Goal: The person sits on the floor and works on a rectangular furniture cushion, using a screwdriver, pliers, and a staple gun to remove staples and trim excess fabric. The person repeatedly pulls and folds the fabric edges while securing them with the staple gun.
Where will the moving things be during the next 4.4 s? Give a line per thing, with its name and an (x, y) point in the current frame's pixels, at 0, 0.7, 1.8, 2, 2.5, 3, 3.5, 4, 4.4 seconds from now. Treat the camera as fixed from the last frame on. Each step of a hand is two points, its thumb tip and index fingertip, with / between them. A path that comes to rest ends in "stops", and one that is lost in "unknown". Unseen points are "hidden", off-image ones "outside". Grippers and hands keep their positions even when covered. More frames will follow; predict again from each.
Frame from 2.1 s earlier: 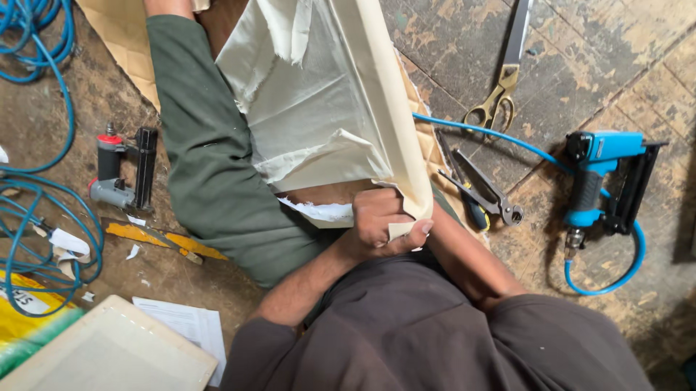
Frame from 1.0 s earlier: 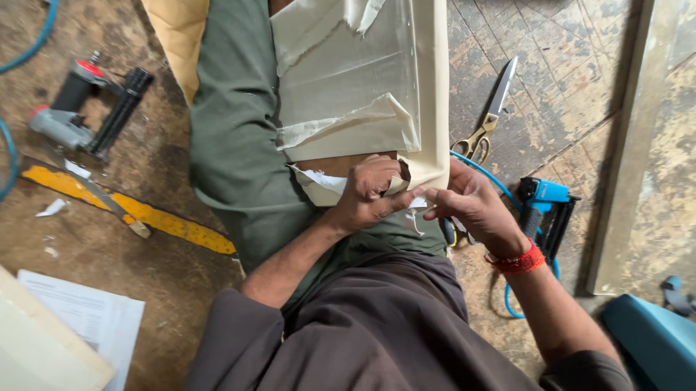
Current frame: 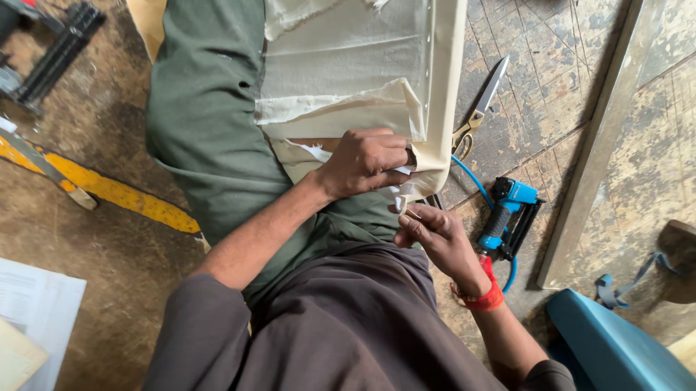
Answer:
cream fabric-covered rectangular cushion: (357, 67) (359, 74) (354, 75) (345, 79) (332, 82) (330, 87) (336, 89) stops
blue pneumatic staple gun: (509, 214) (509, 214) (509, 214) (511, 207) (552, 219) (494, 232) (496, 229) (488, 225) (476, 221)
left hand: (413, 183)/(393, 165) (407, 187)/(400, 170) (407, 185)/(407, 165) (408, 184)/(413, 165) (416, 181)/(392, 169) stops
right hand: (407, 219)/(395, 217) (423, 149)/(413, 134) (453, 193)/(471, 174) (479, 219)/(518, 206) (543, 221)/(551, 218) (498, 267)/(495, 248) (505, 259)/(495, 237) (491, 254)/(485, 226) (494, 254)/(480, 214)

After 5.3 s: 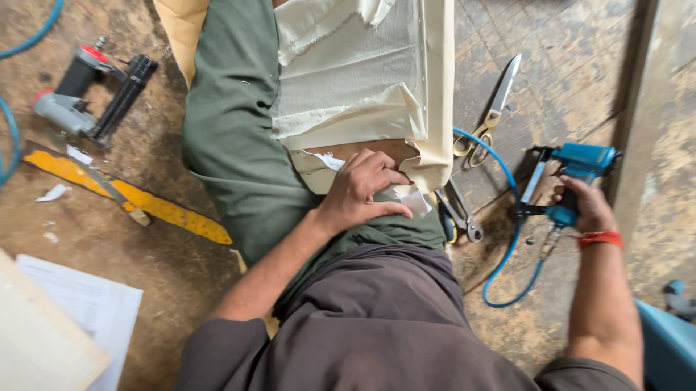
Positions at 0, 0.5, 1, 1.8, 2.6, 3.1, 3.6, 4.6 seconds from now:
cream fabric-covered rectangular cushion: (359, 81) (367, 81) (373, 81) (392, 77) (400, 74) (413, 80) (407, 75) (362, 74)
blue pneumatic staple gun: (568, 179) (584, 188) stops
large brass-handled scissors: (490, 117) (490, 117) (493, 132) (479, 291) (478, 284) (479, 291) (488, 290) (488, 182)
small cream fabric scrap: hidden hidden hidden hidden hidden (385, 171) (394, 175) outside
left hand: (409, 211)/(403, 182) (398, 192)/(405, 183) (407, 201)/(406, 188) (411, 178)/(403, 170) (425, 199)/(416, 192) (415, 187)/(411, 174) (435, 173)/(426, 172) (380, 208)/(373, 165)
right hand: (562, 173)/(562, 175) (467, 177)/(469, 174) (475, 154)/(482, 150) (499, 313)/(473, 340) (474, 294)/(455, 327) (464, 303)/(450, 336) (472, 306)/(455, 338) (468, 204)/(476, 219)

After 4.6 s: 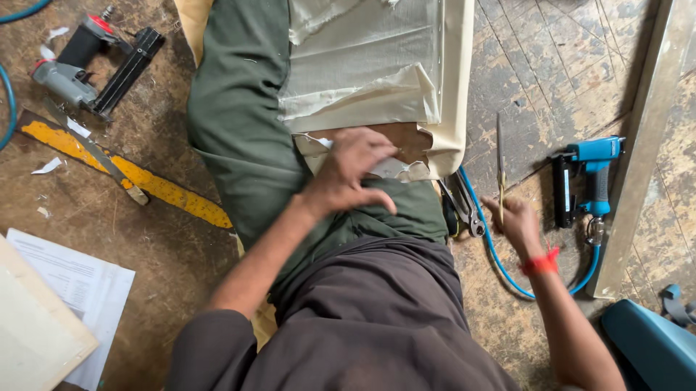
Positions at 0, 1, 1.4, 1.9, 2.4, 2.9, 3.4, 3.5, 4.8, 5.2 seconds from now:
cream fabric-covered rectangular cushion: (375, 60) (362, 51) (339, 61) (349, 64) (354, 68) (357, 66) (355, 54) (357, 69) (364, 68) (361, 65)
large brass-handled scissors: (501, 179) (507, 160) (504, 160) (509, 173) (507, 176) (506, 178) (499, 160) (498, 170) (486, 137) (486, 137)
left hand: (390, 194)/(384, 152) (403, 187)/(403, 176) (429, 160)/(399, 155) (431, 165)/(405, 164) outside (412, 127)/(410, 111) (413, 168)/(411, 162) (411, 167)/(410, 164) (419, 169)/(402, 172) (416, 167)/(408, 167)
right hand: (481, 205)/(489, 220) (499, 191)/(503, 193) (486, 176)/(503, 159) (478, 184)/(500, 165) unknown

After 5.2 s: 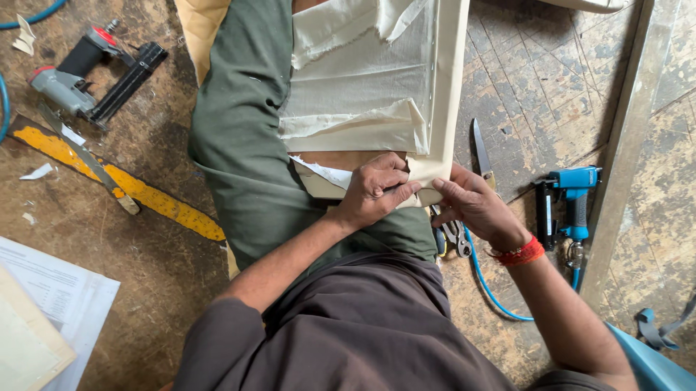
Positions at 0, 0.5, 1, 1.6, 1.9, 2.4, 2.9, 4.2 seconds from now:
cream fabric-covered rectangular cushion: (368, 81) (374, 78) (372, 83) (367, 90) (369, 91) (362, 94) (367, 94) (358, 99)
blue pneumatic staple gun: (569, 200) (569, 200) (569, 200) (569, 200) (569, 200) (569, 200) (569, 200) (569, 183)
left hand: (417, 187)/(408, 186) (424, 183)/(393, 186) (422, 183)/(390, 186) (413, 185)/(382, 189) (414, 187)/(384, 188) (415, 193)/(392, 187) (415, 190)/(395, 188) (410, 194)/(389, 192)
right hand: (438, 179)/(422, 175) (445, 177)/(430, 162) (458, 122)/(438, 119) (453, 145)/(436, 131) (440, 173)/(421, 160) (435, 187)/(422, 174) (432, 186)/(424, 168) (562, 177)/(593, 171)

